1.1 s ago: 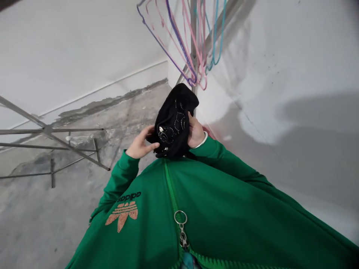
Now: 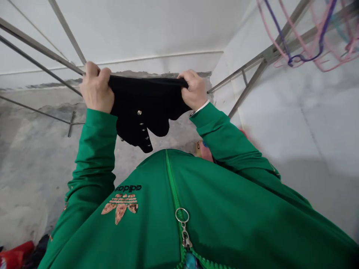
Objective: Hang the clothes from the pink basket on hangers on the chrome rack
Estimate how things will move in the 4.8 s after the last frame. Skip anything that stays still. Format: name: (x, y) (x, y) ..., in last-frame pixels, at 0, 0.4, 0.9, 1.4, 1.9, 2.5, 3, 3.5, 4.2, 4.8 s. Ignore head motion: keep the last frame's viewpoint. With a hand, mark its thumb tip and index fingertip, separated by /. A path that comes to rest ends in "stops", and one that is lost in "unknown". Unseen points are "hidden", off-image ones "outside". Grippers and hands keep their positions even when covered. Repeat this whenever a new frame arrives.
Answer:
black buttoned cardigan: (146, 105) (150, 127) (152, 143) (156, 143) (168, 145) (159, 136) (125, 138) (109, 117) (138, 120) (150, 105)
purple hanger: (294, 37) (294, 37) outside outside (154, 112) (152, 97) (188, 75) (157, 119) (149, 121) (167, 83)
left hand: (106, 79)/(114, 74) (124, 124)/(129, 117) (146, 129)/(150, 126) (141, 133)/(146, 128) (162, 130)/(168, 122) (140, 128)/(145, 129) (116, 97)/(115, 101) (103, 90)/(102, 88) (83, 90)/(91, 84) (124, 100)/(123, 94)
right hand: (184, 82)/(176, 79) (177, 107)/(168, 103) outside (275, 32)/(272, 38) (167, 129)/(164, 117) (167, 111)/(162, 104) (201, 85)/(199, 84) (173, 105)/(170, 110) (154, 108)/(154, 110) (159, 72)/(160, 79)

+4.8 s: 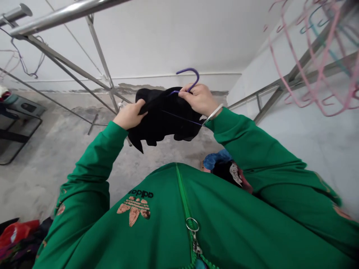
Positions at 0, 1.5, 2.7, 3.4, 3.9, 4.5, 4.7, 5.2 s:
black buttoned cardigan: (165, 118) (152, 131) (157, 118) (166, 127) (169, 122) (171, 116) (169, 122) (174, 119)
purple hanger: (182, 101) (146, 104) (147, 91) (151, 97) (156, 94) (167, 86) (165, 88) (158, 90)
left hand: (144, 111)/(144, 106) (122, 116)/(111, 120) (122, 105)/(119, 109) (114, 112)/(114, 113) (123, 120)/(123, 114) (113, 106)/(116, 109) (114, 107)/(114, 95) (136, 104)/(136, 101)
right hand: (177, 93)/(177, 98) (179, 107)/(176, 103) (194, 106)/(190, 104) (208, 95)/(203, 93) (216, 92)/(210, 88) (218, 92)/(212, 91) (214, 93)/(208, 93) (205, 89)/(207, 92)

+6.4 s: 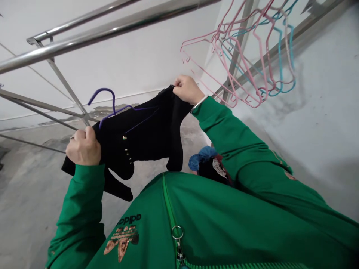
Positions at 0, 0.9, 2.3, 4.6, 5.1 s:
black buttoned cardigan: (143, 134) (128, 139) (143, 146) (67, 122) (67, 122)
purple hanger: (123, 114) (120, 117) (100, 127) hidden hidden
black top with white lace collar: (214, 170) (214, 170) hidden (219, 165) (215, 162)
left hand: (92, 135)/(94, 132) (92, 136)/(93, 129) (91, 134)/(91, 133) (172, 173)/(171, 174) (182, 175)/(180, 176)
right hand: (176, 90)/(174, 89) (165, 109)/(163, 109) (142, 133)/(140, 136) (209, 158)/(212, 157) unknown

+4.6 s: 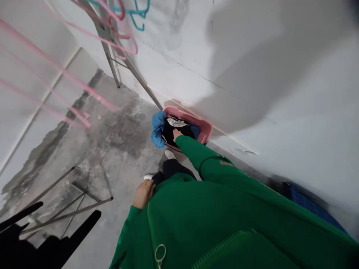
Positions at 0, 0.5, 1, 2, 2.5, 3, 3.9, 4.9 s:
black top with white lace collar: (177, 130) (171, 137) (162, 150) (120, 209) (70, 251) (77, 247) (111, 229) (82, 221)
left hand: (153, 185)/(154, 184) (161, 178)/(161, 178) (160, 152)/(156, 145) (103, 248)/(94, 228) outside outside outside (20, 268)/(17, 268)

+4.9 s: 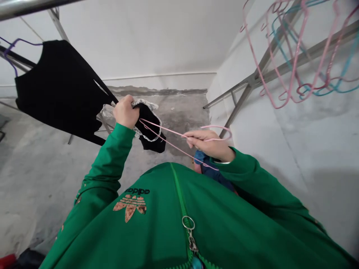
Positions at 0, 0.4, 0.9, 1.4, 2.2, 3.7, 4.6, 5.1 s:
black top with white lace collar: (149, 126) (150, 129) (158, 138) (166, 136) (163, 136) (158, 139) (160, 134) (175, 132)
pink hanger: (188, 142) (178, 139) (177, 137) (179, 133) (178, 130) (148, 124) (152, 123) (163, 114)
left hand: (135, 107)/(135, 106) (171, 124)/(171, 124) (143, 117)/(146, 115) (157, 120)/(159, 120) (164, 125)/(166, 127) (143, 125)/(142, 128) (144, 120)/(143, 124) (135, 131)/(134, 128)
right hand: (188, 139)/(182, 140) (164, 130)/(165, 127) (177, 132)/(178, 132) (169, 124)/(171, 126) (168, 124)/(171, 125) (195, 130)/(192, 114) (185, 126)/(181, 124) (207, 110)/(199, 110)

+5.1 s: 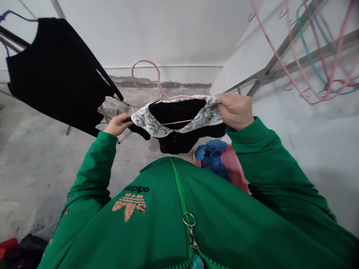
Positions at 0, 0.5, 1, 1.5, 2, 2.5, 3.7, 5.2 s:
black top with white lace collar: (178, 126) (179, 123) (176, 113) (178, 116) (181, 118) (182, 115) (181, 115) (89, 105)
pink hanger: (167, 105) (177, 99) (182, 84) (170, 92) (174, 94) (174, 86) (172, 88) (10, 14)
left hand: (135, 123)/(134, 120) (134, 109)/(134, 107) (117, 100)/(117, 101) (134, 105)/(132, 82) (154, 95)/(156, 88) (175, 97)/(177, 100) (149, 91)/(147, 90) (100, 145)/(104, 143)
right hand: (216, 102)/(207, 102) (225, 101)/(215, 102) (229, 94)/(222, 98) (222, 95)/(214, 99) (224, 95)/(216, 97) (223, 92)/(216, 95) (224, 92)/(217, 94) (51, 64)/(65, 68)

